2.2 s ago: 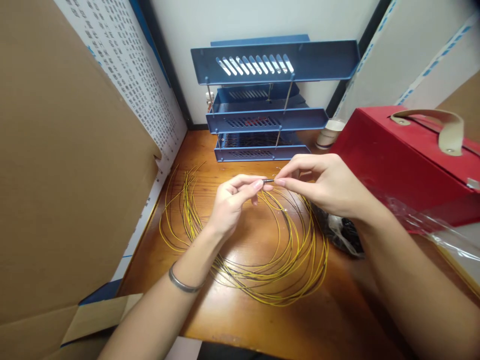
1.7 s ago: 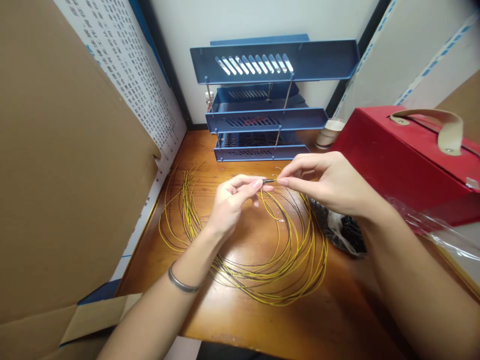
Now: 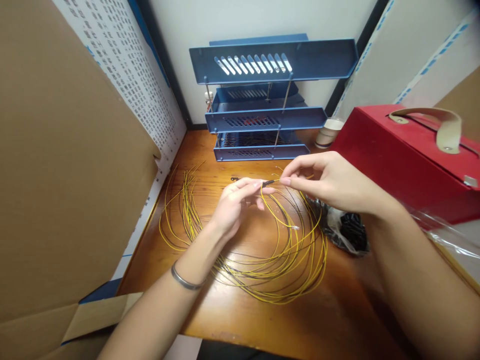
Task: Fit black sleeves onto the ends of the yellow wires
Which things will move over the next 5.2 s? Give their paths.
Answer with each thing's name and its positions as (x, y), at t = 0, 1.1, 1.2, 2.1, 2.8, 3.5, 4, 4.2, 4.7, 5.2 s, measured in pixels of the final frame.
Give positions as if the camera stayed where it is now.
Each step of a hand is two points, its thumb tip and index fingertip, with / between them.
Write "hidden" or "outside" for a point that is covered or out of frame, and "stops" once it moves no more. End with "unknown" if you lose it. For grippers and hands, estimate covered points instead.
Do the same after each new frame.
left hand: (263, 183)/(265, 186) (260, 179)/(261, 178) (260, 178)/(261, 177) (262, 181)/(263, 180) (266, 184)/(266, 182) (269, 187)/(268, 184) (268, 185)/(268, 184) (271, 186)/(269, 185) (274, 187)/(271, 187) (276, 189)/(272, 188)
right hand: (280, 181)/(283, 186) (281, 176)/(280, 180) (280, 175)/(280, 178) (281, 181)/(283, 185) (276, 186)/(279, 190) (279, 188)/(280, 189) (275, 190)/(277, 191) (278, 187)/(280, 191) stops

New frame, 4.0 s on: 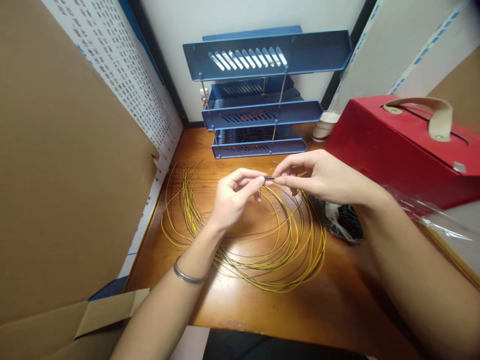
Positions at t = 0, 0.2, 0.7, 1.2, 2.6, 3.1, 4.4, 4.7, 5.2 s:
right hand: (273, 183)/(276, 184) (276, 180)/(278, 184) (280, 182)/(282, 187) (278, 183)/(282, 189) (281, 180)/(284, 183) (283, 178)/(284, 181) (276, 178)/(278, 182) stops

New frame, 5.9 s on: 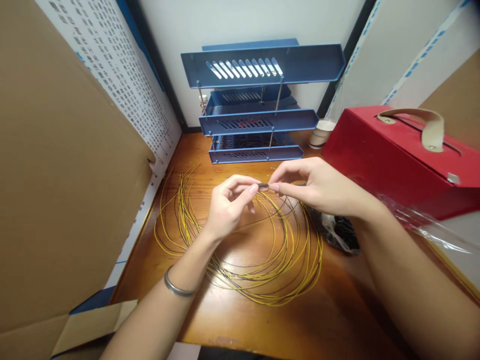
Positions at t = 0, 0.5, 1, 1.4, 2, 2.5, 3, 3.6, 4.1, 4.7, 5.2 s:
black sleeve: (263, 185) (262, 186) (265, 186) (265, 187) (262, 185) (248, 175) (262, 150) (261, 152) (261, 152) (254, 156) (259, 154)
single yellow wire: (271, 185) (274, 187) (278, 185) (275, 188) (276, 187) (276, 178) (286, 152) (287, 152) (291, 149) (285, 155) (290, 151)
left hand: (263, 187)/(260, 187) (261, 186)/(259, 186) (263, 188)/(261, 187) (264, 188)/(261, 188) (263, 184)/(259, 185) (244, 172)/(246, 169) (195, 186)/(194, 187) (206, 200)/(195, 202) (193, 184)/(180, 181) (201, 182)/(196, 178) (196, 179)/(191, 178)
right hand: (272, 188)/(272, 192) (276, 191)/(276, 193) (278, 188)/(282, 193) (275, 193)/(278, 196) (275, 194)/(280, 195) (283, 187)/(283, 193) (282, 158)/(286, 165) (283, 157)/(287, 165) (291, 158)/(288, 165) (283, 163)/(285, 169) (290, 160)/(288, 167)

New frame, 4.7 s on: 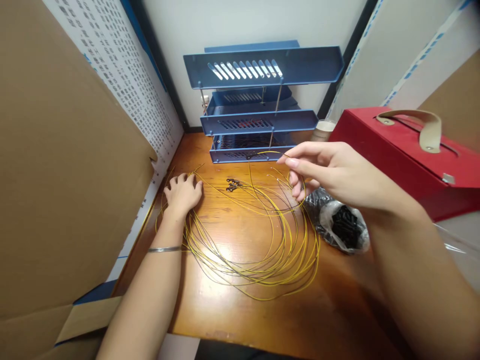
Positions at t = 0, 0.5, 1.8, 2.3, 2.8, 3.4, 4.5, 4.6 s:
black sleeve: (253, 155) (257, 152) (256, 153) (255, 153) (254, 154) (255, 154) (247, 173) (247, 174)
single yellow wire: (282, 154) (287, 150) (282, 151) (283, 151) (282, 152) (283, 151) (271, 167) (271, 168)
left hand: (201, 180)/(196, 177) (197, 178)/(192, 176) (187, 169)/(188, 166) (189, 169)/(192, 168) (192, 169)/(193, 170) (188, 174)/(192, 162) (249, 180)/(249, 172) (251, 180)/(250, 176)
right hand: (281, 161)/(282, 168) (286, 158)/(286, 165) (283, 158)/(284, 166) (284, 157)/(283, 164) (283, 158)/(283, 166) (285, 158)/(285, 165) (270, 171)/(279, 183) (271, 171)/(275, 178)

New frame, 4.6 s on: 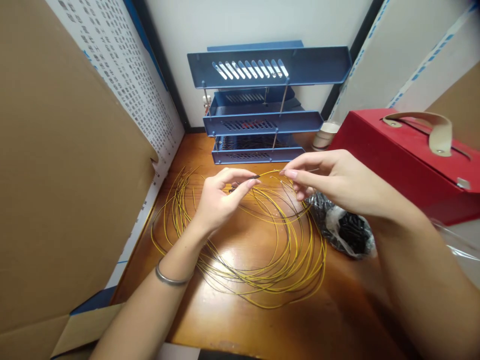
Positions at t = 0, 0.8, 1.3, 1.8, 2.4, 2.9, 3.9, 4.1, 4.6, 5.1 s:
black sleeve: (253, 177) (261, 182) (262, 182) (261, 182) (261, 180) (265, 182) (266, 182) (259, 179) (262, 180) (251, 173)
single yellow wire: (279, 171) (280, 180) (276, 179) (272, 181) (271, 181) (270, 183) (270, 183) (273, 179) (271, 178) (272, 174)
left hand: (258, 183)/(256, 179) (261, 188)/(265, 183) (262, 188)/(265, 184) (261, 187)/(266, 183) (262, 183)/(263, 180) (266, 186)/(266, 182) (268, 188)/(268, 183) (262, 184)/(261, 180) (262, 187)/(261, 181) (254, 179)/(253, 173)
right hand: (281, 174)/(283, 182) (283, 179)/(288, 186) (273, 182)/(281, 188) (270, 184)/(276, 189) (268, 186)/(274, 189) (269, 187)/(272, 191) (266, 189)/(271, 192) (273, 182)/(277, 185) (266, 185)/(277, 185) (271, 177)/(276, 179)

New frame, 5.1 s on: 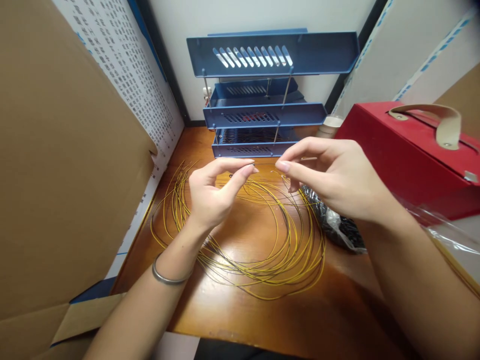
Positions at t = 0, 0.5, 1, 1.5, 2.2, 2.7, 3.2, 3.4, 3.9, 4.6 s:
black sleeve: (252, 164) (261, 170) (262, 172) (263, 172) (265, 175) (265, 174) (261, 173) (264, 174) (261, 173) (266, 167)
single yellow wire: (274, 164) (273, 164) (274, 168) (272, 171) (269, 174) (273, 173) (273, 174) (272, 175) (273, 173) (278, 166)
left hand: (255, 169)/(254, 164) (263, 177)/(261, 172) (263, 178)/(263, 174) (264, 178)/(264, 174) (269, 180)/(269, 176) (270, 177)/(266, 177) (269, 176)/(263, 176) (271, 179)/(265, 179) (267, 177)/(264, 177) (266, 175)/(260, 167)
right hand: (273, 167)/(278, 170) (272, 165)/(278, 170) (277, 171)/(279, 176) (271, 172)/(278, 179) (268, 177)/(272, 183) (272, 176)/(278, 181) (272, 177)/(276, 183) (270, 178)/(276, 183) (272, 176)/(275, 181) (277, 168)/(281, 173)

